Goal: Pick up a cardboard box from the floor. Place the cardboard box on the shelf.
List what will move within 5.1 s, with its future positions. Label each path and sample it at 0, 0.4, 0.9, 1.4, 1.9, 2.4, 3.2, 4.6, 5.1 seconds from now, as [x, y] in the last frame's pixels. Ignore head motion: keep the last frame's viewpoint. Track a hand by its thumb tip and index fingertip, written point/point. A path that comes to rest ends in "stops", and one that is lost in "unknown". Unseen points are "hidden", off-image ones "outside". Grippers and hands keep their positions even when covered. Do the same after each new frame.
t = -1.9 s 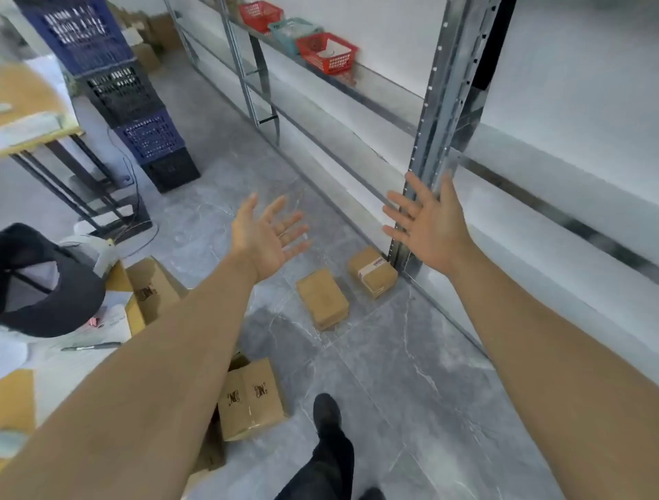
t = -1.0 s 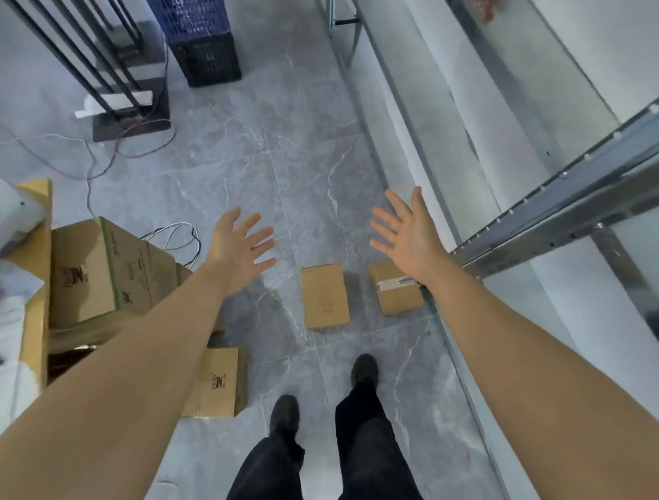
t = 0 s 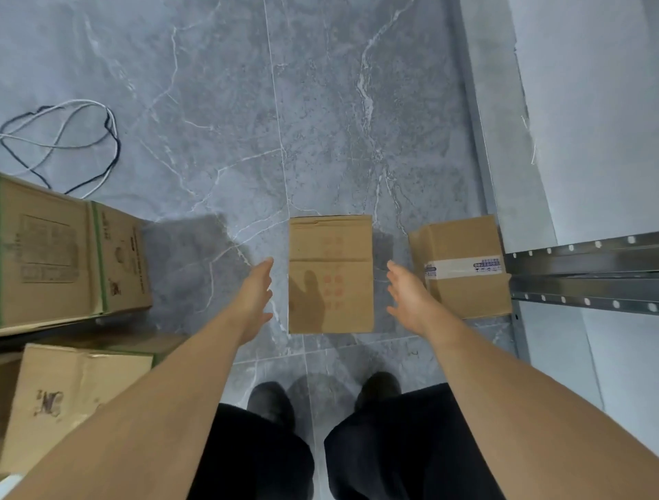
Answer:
larger cardboard box marked 7786: [331, 274] [322, 264] [347, 162] hidden hidden hidden hidden hidden hidden
left hand: [270, 256]/[266, 263] [276, 253]/[295, 265] [80, 181]/[158, 154] unknown
right hand: [387, 260]/[390, 263] [363, 256]/[366, 252] [546, 175]/[542, 84] unknown

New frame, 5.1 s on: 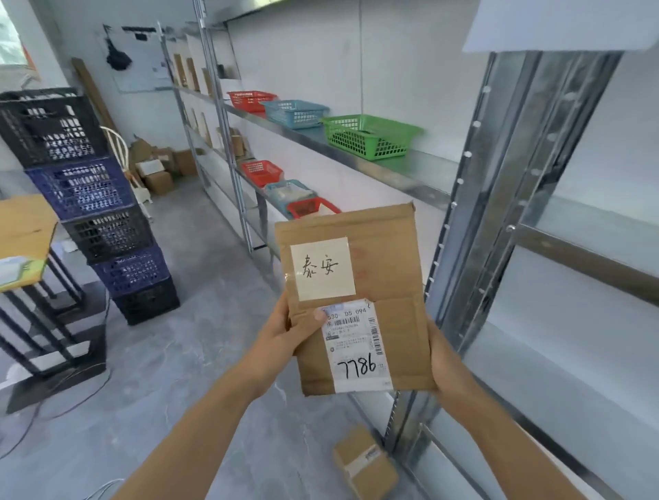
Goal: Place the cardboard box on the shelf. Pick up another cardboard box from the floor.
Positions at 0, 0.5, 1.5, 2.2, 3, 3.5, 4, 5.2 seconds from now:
larger cardboard box marked 7786: [355, 301] [613, 484] hidden hidden hidden hidden hidden hidden
left hand: [326, 315]/[317, 281] [524, 477]/[506, 417] unknown
right hand: [419, 302]/[400, 300] outside unknown

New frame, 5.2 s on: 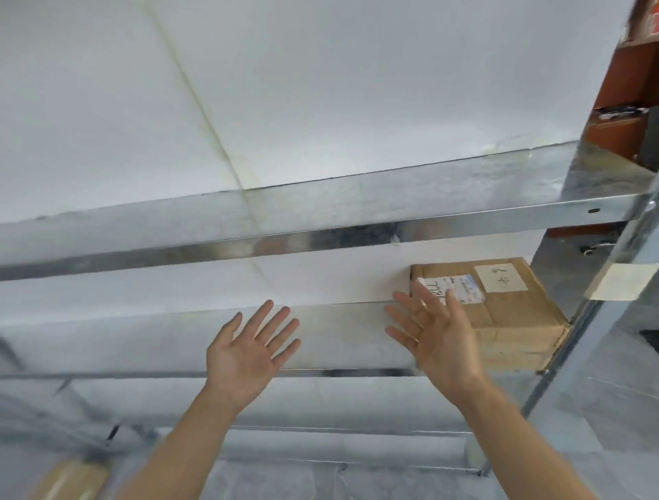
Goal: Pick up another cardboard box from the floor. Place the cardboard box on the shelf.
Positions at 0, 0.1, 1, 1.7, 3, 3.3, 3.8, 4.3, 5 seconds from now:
smaller cardboard box with white printed tape: [70, 482] [70, 482] [70, 482] [70, 482] [70, 482] [70, 482] [69, 486] outside outside
left hand: [249, 314]/[275, 307] [199, 330]/[231, 318] outside outside outside outside outside outside outside
right hand: [448, 290]/[414, 285] [399, 290]/[365, 288] outside outside [4, 443]/[5, 456] [33, 455]/[37, 464] [54, 462]/[66, 472] outside outside

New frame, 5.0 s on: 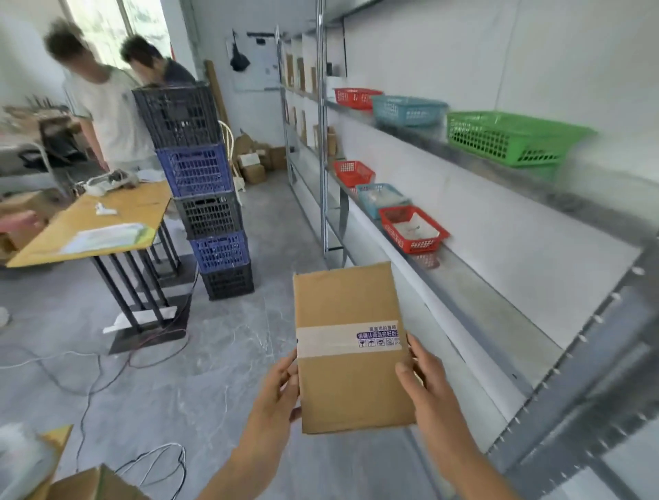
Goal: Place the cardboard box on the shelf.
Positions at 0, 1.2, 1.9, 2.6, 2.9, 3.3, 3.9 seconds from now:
smaller cardboard box with white printed tape: [352, 347] [501, 183] [448, 264] [434, 247] [419, 238] [451, 214] [538, 235]
left hand: [294, 372]/[300, 350] [414, 210]/[410, 161] [424, 396]/[364, 284] [315, 248]/[306, 236] [298, 233]/[302, 197] [367, 238]/[296, 158] [493, 243]/[466, 186]
right hand: [397, 360]/[405, 332] [573, 242]/[542, 184] [625, 254]/[572, 210] outside/[566, 189] [572, 223]/[525, 210] outside/[560, 221] outside/[635, 222]

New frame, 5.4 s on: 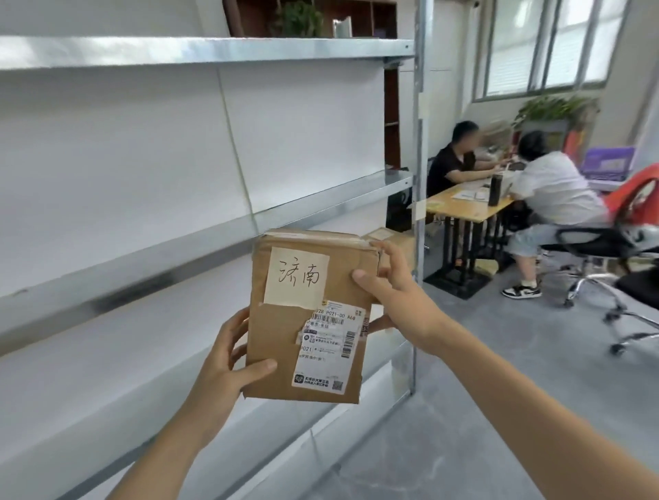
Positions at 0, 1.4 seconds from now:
smaller cardboard box with white printed tape: [311, 318] [375, 148]
left hand: [283, 373]/[258, 308] [350, 154]/[348, 140]
right hand: [355, 272]/[365, 242] [408, 138]/[414, 139]

